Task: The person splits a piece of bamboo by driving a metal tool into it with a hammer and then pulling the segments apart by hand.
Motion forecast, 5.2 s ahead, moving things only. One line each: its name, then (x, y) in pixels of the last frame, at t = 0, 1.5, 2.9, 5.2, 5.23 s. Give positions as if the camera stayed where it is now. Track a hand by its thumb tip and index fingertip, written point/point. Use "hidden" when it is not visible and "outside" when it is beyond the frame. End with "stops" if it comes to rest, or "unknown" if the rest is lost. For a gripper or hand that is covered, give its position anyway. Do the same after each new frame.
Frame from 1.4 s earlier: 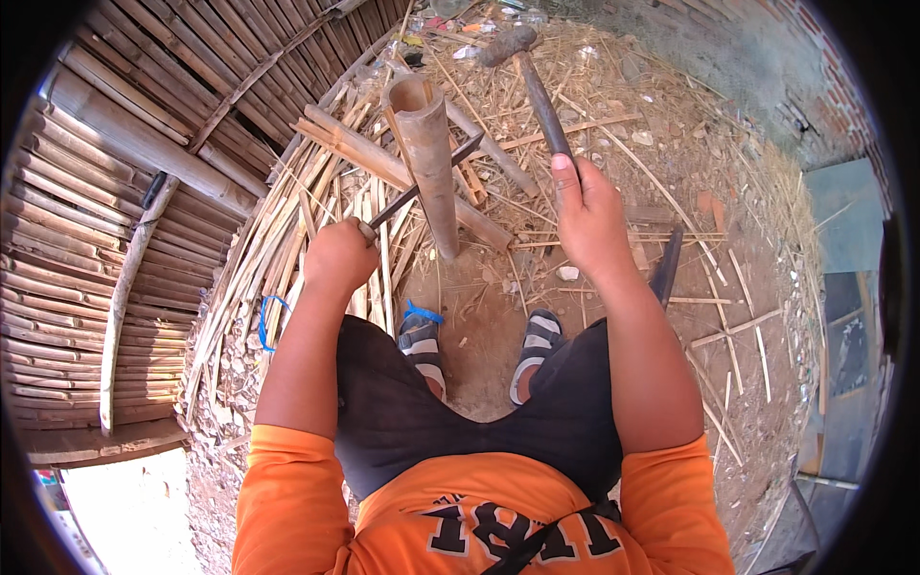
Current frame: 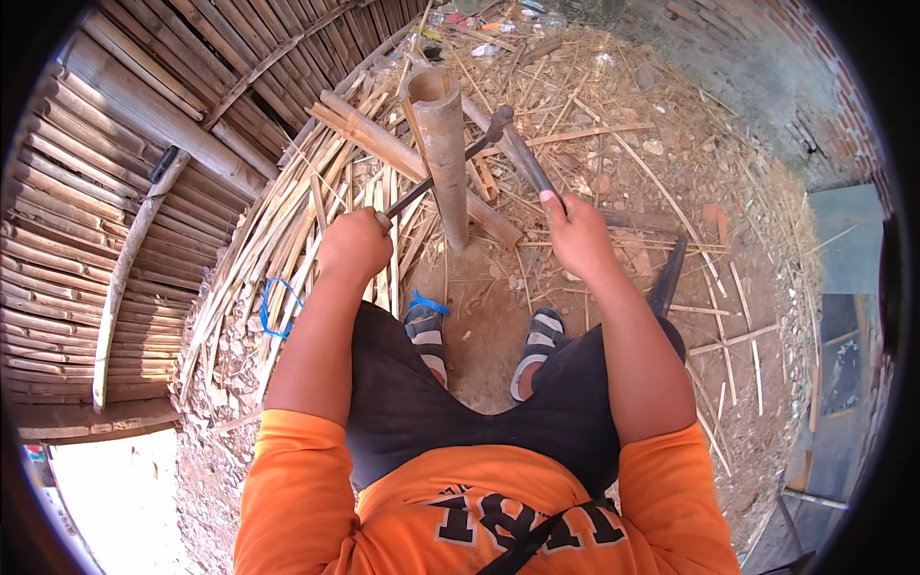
hammer with dark handle: (526, 158) (516, 165) (501, 181) (494, 165) (476, 187)
left hand: (380, 231)/(371, 227) (368, 225)/(365, 222) (366, 225)/(360, 222) (403, 233)/(387, 224) (407, 234)/(389, 225)
right hand: (548, 185)/(559, 211) (534, 191)/(540, 215) (521, 201)/(529, 222) (491, 225)/(508, 238) (489, 232)/(508, 244)

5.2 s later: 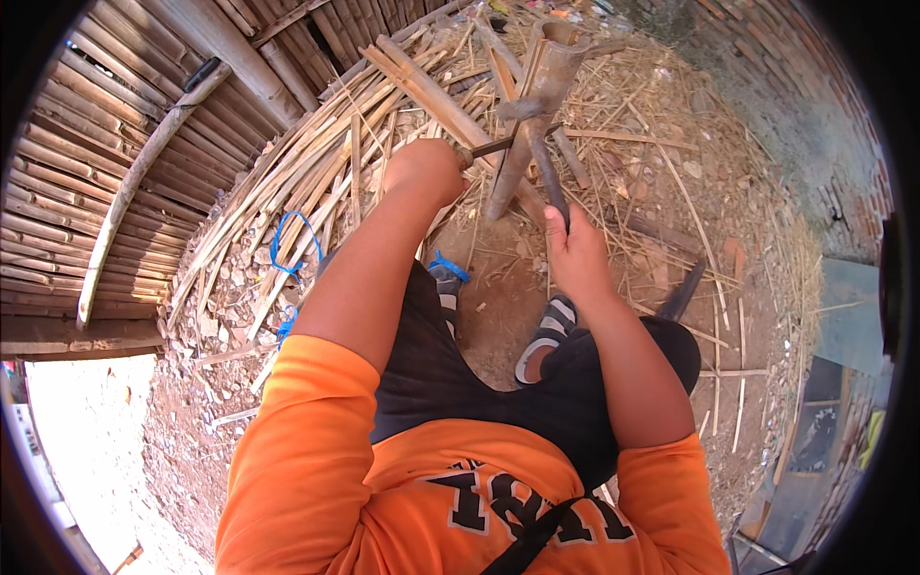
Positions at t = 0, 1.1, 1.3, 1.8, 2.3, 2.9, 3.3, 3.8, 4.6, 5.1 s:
hammer with dark handle: (543, 158) (578, 111) (532, 156) (556, 125) (568, 116) (529, 161) (533, 163) (558, 127) (546, 132) (565, 147)
thick hollow bamboo tube: (530, 124) (530, 118) (530, 102) (530, 119) (528, 124) (531, 107) (530, 106) (525, 117) (524, 121) (531, 116)
left hand: (458, 189)/(439, 177) (464, 182)/(446, 176) (468, 181)/(447, 178) (470, 182)/(449, 179) (470, 187)/(452, 181) (471, 188)/(454, 184) (467, 190)/(452, 185) (471, 193)/(450, 190) (466, 197)/(447, 193) (473, 201)/(453, 197)
right hand: (549, 205)/(560, 221) (560, 179)/(569, 193) (551, 195)/(561, 208) (561, 177)/(571, 194) (554, 181)/(567, 199) (547, 197)/(561, 211) (547, 200)/(563, 215) (560, 180)/(567, 199) (550, 189)/(567, 203) (550, 202)/(567, 215)

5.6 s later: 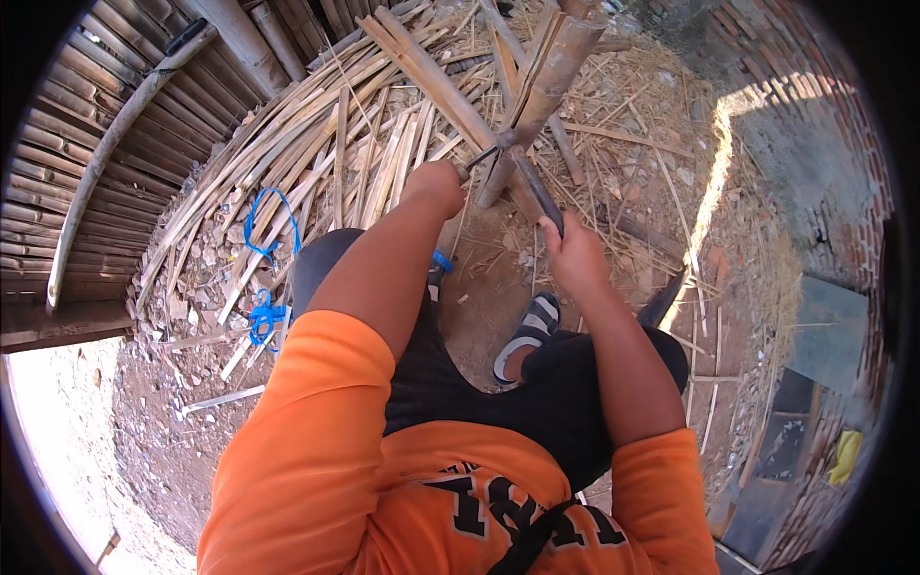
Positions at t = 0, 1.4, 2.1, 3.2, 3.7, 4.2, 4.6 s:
hammer with dark handle: (530, 178) (581, 147) (615, 127) (639, 131) (585, 170) (613, 147) (617, 144)
metal splitting blade with handle: (483, 155) (482, 141) (481, 141) (490, 150) (501, 158) (498, 148) (496, 148)
thick hollow bamboo tube: (535, 103) (518, 92) (517, 94) (540, 111) (562, 123) (548, 108) (545, 106)
left hand: (465, 196)/(450, 188) (448, 173)/(425, 169) (451, 175)/(428, 164) (440, 177)/(439, 173) (446, 174)/(444, 168) (440, 174)/(438, 168) (439, 173)/(435, 168)
right hand: (548, 214)/(565, 226) (592, 173)/(591, 194) (608, 170)/(601, 189) (624, 173)/(608, 198) (596, 191)/(595, 216) (616, 181)/(604, 207) (620, 178)/(604, 203)

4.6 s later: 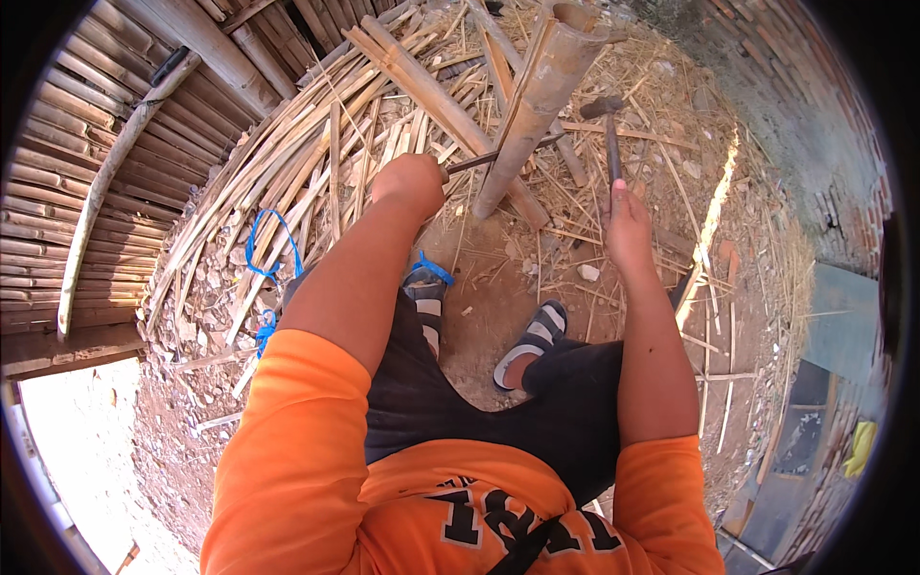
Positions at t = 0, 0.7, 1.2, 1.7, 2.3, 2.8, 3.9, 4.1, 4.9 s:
hammer with dark handle: (612, 144) (583, 165) (588, 144) (643, 130) (570, 171) (582, 153) (555, 185) (590, 140) (606, 129)
thick hollow bamboo tube: (533, 109) (530, 105) (526, 110) (523, 113) (528, 111) (529, 110) (509, 104) (513, 107) (514, 111)
right hand: (618, 181)/(603, 207) (599, 189)/(593, 213) (600, 180)/(590, 206) (627, 176)/(606, 196) (588, 197)/(583, 224) (592, 188)/(585, 215) (569, 211)/(572, 228) (593, 183)/(584, 203) (599, 178)/(587, 202)

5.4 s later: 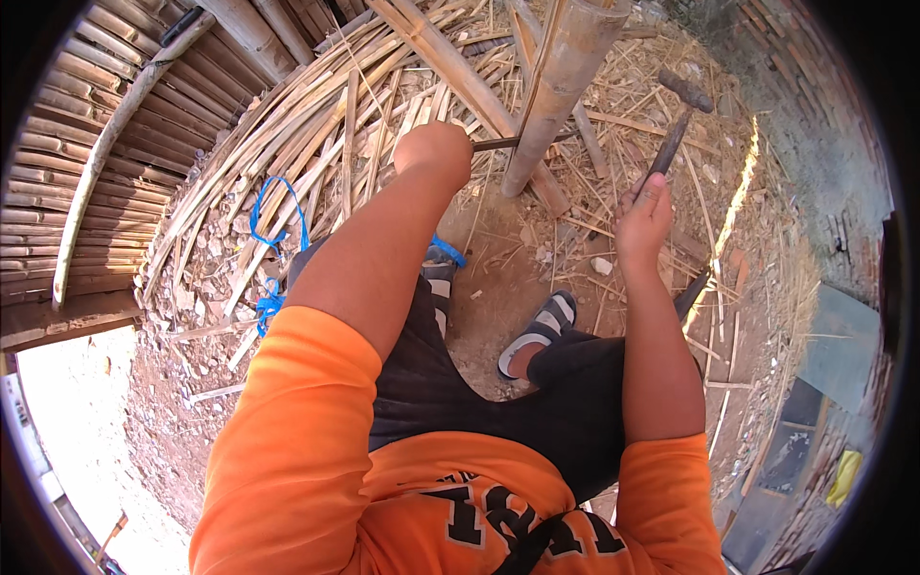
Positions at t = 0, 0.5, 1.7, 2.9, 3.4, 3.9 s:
hammer with dark handle: (671, 138) (625, 147) (674, 153) (614, 161) (554, 180) (595, 154)
metal splitting blade with handle: (506, 142) (509, 141) (509, 149) (543, 154) (523, 153) (523, 145)
thick hollow bamboo tube: (552, 92) (549, 92) (563, 94) (614, 121) (600, 112) (587, 97)
left hand: (450, 165)/(448, 160) (450, 164)/(448, 158) (459, 175)/(455, 159) (503, 176)/(490, 165) (498, 177)/(482, 166) (484, 173)/(469, 161)
right hand: (632, 179)/(614, 200) (618, 184)/(608, 203) (673, 180)/(650, 204) (622, 217)/(602, 236) (572, 215)/(570, 233) (598, 203)/(583, 227)

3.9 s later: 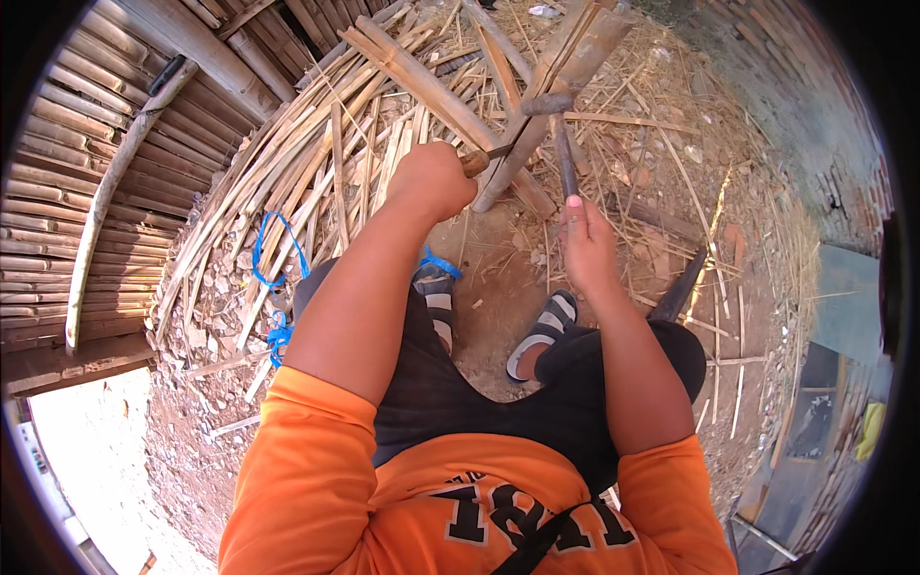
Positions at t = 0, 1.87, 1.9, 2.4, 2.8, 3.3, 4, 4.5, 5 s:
hammer with dark handle: (563, 151) (515, 182) (521, 171) (562, 130) (537, 135) (568, 142) (554, 133) (564, 139) (520, 180)
metal splitting blade with handle: (494, 154) (474, 166) stops
thick hollow bamboo tube: (548, 98) (533, 101) (536, 99) (534, 107) (535, 109) (532, 105) (529, 103) (530, 104) (541, 100)
left hand: (461, 186)/(446, 177) (438, 196)/(430, 188) (440, 197)/(433, 189) (456, 199)/(432, 192) (445, 200)/(437, 197) (463, 204)/(432, 200) (470, 203)/(437, 199) (471, 197)/(448, 197) (467, 193)/(453, 189)
right hand: (573, 198)/(563, 223) (539, 209)/(544, 226) (544, 205)/(545, 224) (565, 182)/(559, 200) (546, 189)/(547, 208) (552, 198)/(553, 212) (558, 190)/(556, 207) (555, 197)/(553, 212) (537, 206)/(547, 220)

